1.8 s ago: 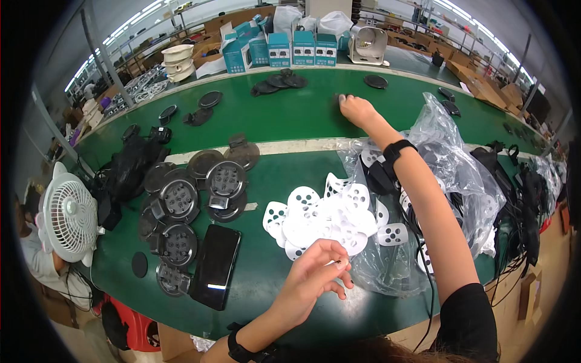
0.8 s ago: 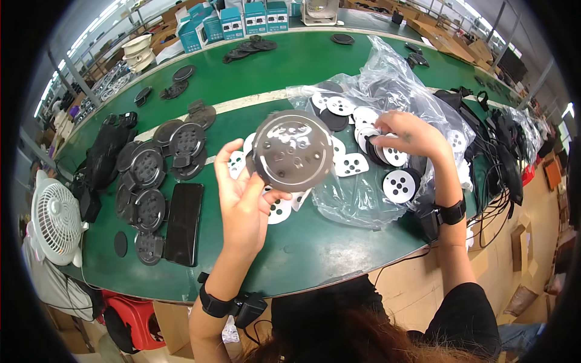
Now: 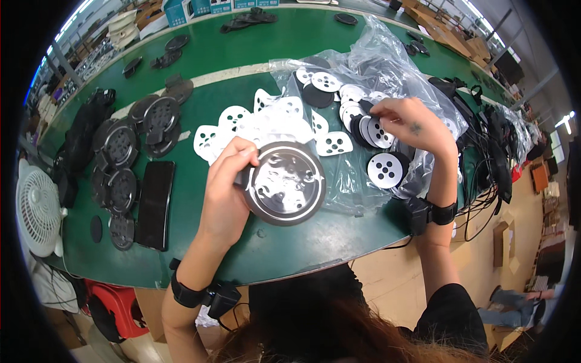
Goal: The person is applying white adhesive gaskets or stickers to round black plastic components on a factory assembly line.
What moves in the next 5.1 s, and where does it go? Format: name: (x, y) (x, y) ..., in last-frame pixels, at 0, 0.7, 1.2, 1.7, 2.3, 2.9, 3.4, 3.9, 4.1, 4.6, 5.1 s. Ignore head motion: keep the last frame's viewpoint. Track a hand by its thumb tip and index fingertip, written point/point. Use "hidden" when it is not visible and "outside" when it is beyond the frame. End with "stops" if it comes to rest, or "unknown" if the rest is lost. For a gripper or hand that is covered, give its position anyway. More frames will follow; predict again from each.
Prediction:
translucent dark round plastic cover: (284, 182) (296, 204) hidden hidden hidden (304, 213) (311, 223) (319, 227) (318, 226) (304, 223) (274, 160)
black round adhesive pad: (380, 131) (289, 161) (292, 171) (294, 172) (295, 168) (293, 169) (299, 178) (329, 182) (333, 188) (340, 202) (346, 126)
white round backing paper: (381, 131) (296, 158) (301, 169) (304, 170) (303, 166) (302, 103) (282, 142) (282, 142) (282, 142) (282, 142) hidden
left hand: (238, 146)/(251, 159) (293, 184)/(307, 162) (301, 194)/(307, 190) (304, 196)/(307, 195) (313, 198)/(304, 189) (281, 193)/(282, 200) (280, 199)/(277, 212) (305, 210)/(309, 228) (311, 211)/(312, 227) (307, 208)/(306, 206) (213, 149)/(239, 142)
right hand: (383, 124)/(379, 113) (320, 190)/(317, 173) (323, 196)/(319, 179) (324, 200)/(318, 182) (325, 193)/(318, 185) (331, 103)/(334, 99) (325, 145)/(274, 170) (388, 171)/(284, 187) (402, 162)/(283, 189) (388, 209)/(284, 180) (384, 147)/(318, 94)

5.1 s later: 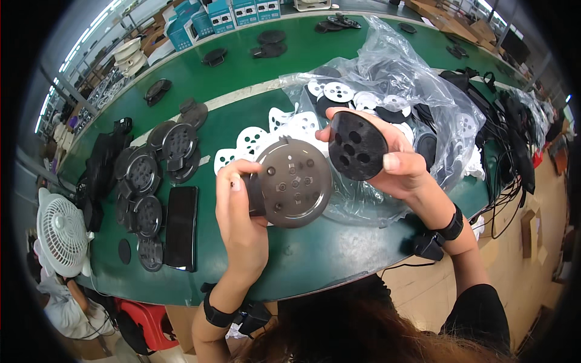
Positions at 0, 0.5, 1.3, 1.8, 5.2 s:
translucent dark round plastic cover: (291, 182) (298, 161) (309, 172) (305, 158) (303, 21)
black round adhesive pad: (357, 146) (338, 151) (326, 159) (310, 155) (303, 20)
left hand: (230, 178)/(255, 168) (269, 190)/(265, 163) (301, 199)/(295, 179) (288, 190)/(280, 169) (244, 161)/(253, 154)
right hand: (397, 163)/(328, 110) (352, 152)/(335, 130) (337, 166)/(334, 150) (323, 215)/(319, 122) outside

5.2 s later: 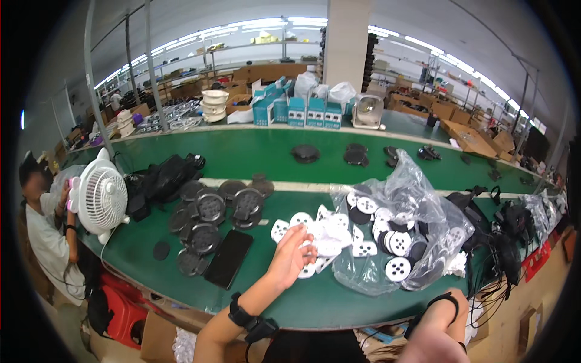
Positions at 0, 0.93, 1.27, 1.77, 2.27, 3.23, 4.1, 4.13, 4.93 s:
translucent dark round plastic cover: (305, 152) (317, 157) (293, 159) (294, 216) (328, 251) (343, 265) (340, 264) (340, 264) (333, 257)
black round adhesive pad: hidden hidden hidden (399, 244) (393, 235) (347, 239) (341, 240) stops
white round backing paper: hidden hidden hidden (399, 244) (395, 235) (347, 239) stops
left hand: (301, 230)/(305, 229) (303, 239)/(308, 243) (295, 226)/(299, 214) (308, 231)/(311, 223) (316, 246)/(310, 225) (333, 255)/(341, 265) (333, 260)/(341, 258) (333, 262)/(341, 257) (333, 263)/(335, 258)
right hand: outside (325, 156)/(329, 154) (314, 173)/(318, 169) (384, 225)/(395, 221) (387, 247)/(392, 223) (345, 260)/(352, 248) (348, 260)/(349, 247) (348, 260)/(349, 248) (346, 260)/(349, 254)

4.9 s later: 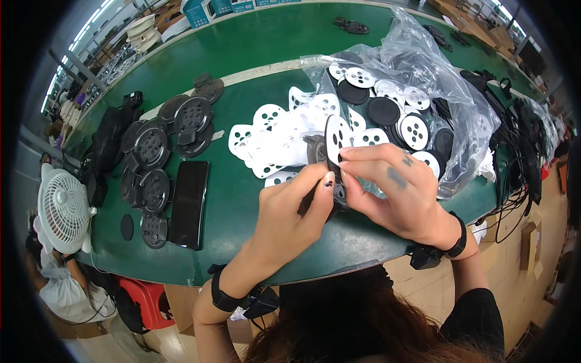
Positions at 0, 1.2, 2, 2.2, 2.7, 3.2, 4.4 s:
translucent dark round plastic cover: (327, 177) (381, 217) (390, 248) (386, 241) (326, 158) (337, 166) (338, 143)
black round adhesive pad: (336, 142) (373, 159) (370, 167) (372, 151) (386, 135) (360, 152) (340, 146)
left hand: (329, 182)/(331, 172) (338, 184)/(354, 197) (353, 205)/(353, 161) (348, 207)/(356, 172) (306, 177)/(279, 122) (330, 193)/(312, 141) (301, 159)/(307, 123)
right hand: (351, 174)/(356, 165) (402, 185)/(343, 116) (408, 211)/(336, 126) (402, 192)/(343, 107) (410, 133)/(375, 104) (375, 150)/(369, 132) (359, 152)/(362, 109)

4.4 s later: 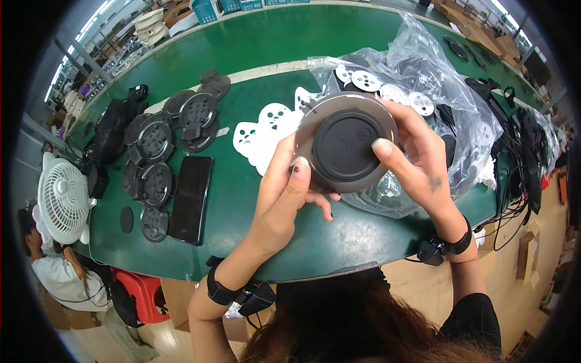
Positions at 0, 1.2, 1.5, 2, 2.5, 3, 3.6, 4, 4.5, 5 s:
translucent dark round plastic cover: (346, 142) (299, 27) stops
black round adhesive pad: (348, 146) (299, 26) stops
pile of white backing papers: (270, 138) (300, 137) (296, 140) (288, 141) (287, 139) (277, 134) (254, 112) (206, 90) (171, 323) (216, 315)
left hand: (307, 158)/(314, 123) (305, 158)/(298, 126) (316, 174)/(297, 122) (323, 201)/(305, 127) (310, 182)/(302, 131) (292, 160)/(274, 116) (262, 117)/(259, 97) (215, 93)/(209, 63) (181, 319)/(165, 313) (218, 314)/(213, 310)
right hand: (364, 154)/(368, 111) (356, 147)/(359, 112) (337, 155)/(331, 120) (371, 145)/(348, 96) (358, 127)/(359, 117) (294, 134)/(294, 128) (262, 102)/(256, 103) (214, 72)/(210, 69) (171, 320)/(166, 314) (203, 313)/(209, 308)

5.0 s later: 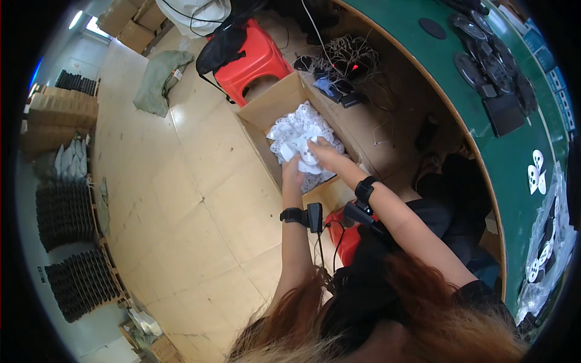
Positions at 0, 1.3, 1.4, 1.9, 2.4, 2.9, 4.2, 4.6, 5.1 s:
pile of white backing papers: (304, 152) (316, 142) stops
small bunch of white backing papers: (536, 173) (536, 173) (536, 173) (530, 189) (449, 178) (323, 151) hidden hidden hidden
left hand: (300, 153)/(298, 145) (353, 99)/(346, 85) (386, 94)/(379, 75) (492, 160)/(489, 135) (453, 160)/(455, 141) (318, 143)/(320, 141) (549, 157)/(548, 167) (538, 168)/(537, 177) (535, 167)/(536, 176)
right hand: (306, 138)/(308, 140) (531, 192)/(549, 162) (524, 180)/(538, 154) (531, 189)/(529, 177) (454, 175)/(465, 135) (403, 211)/(401, 178) (562, 162)/(565, 151) (516, 57)/(520, 49) (513, 51)/(513, 42)

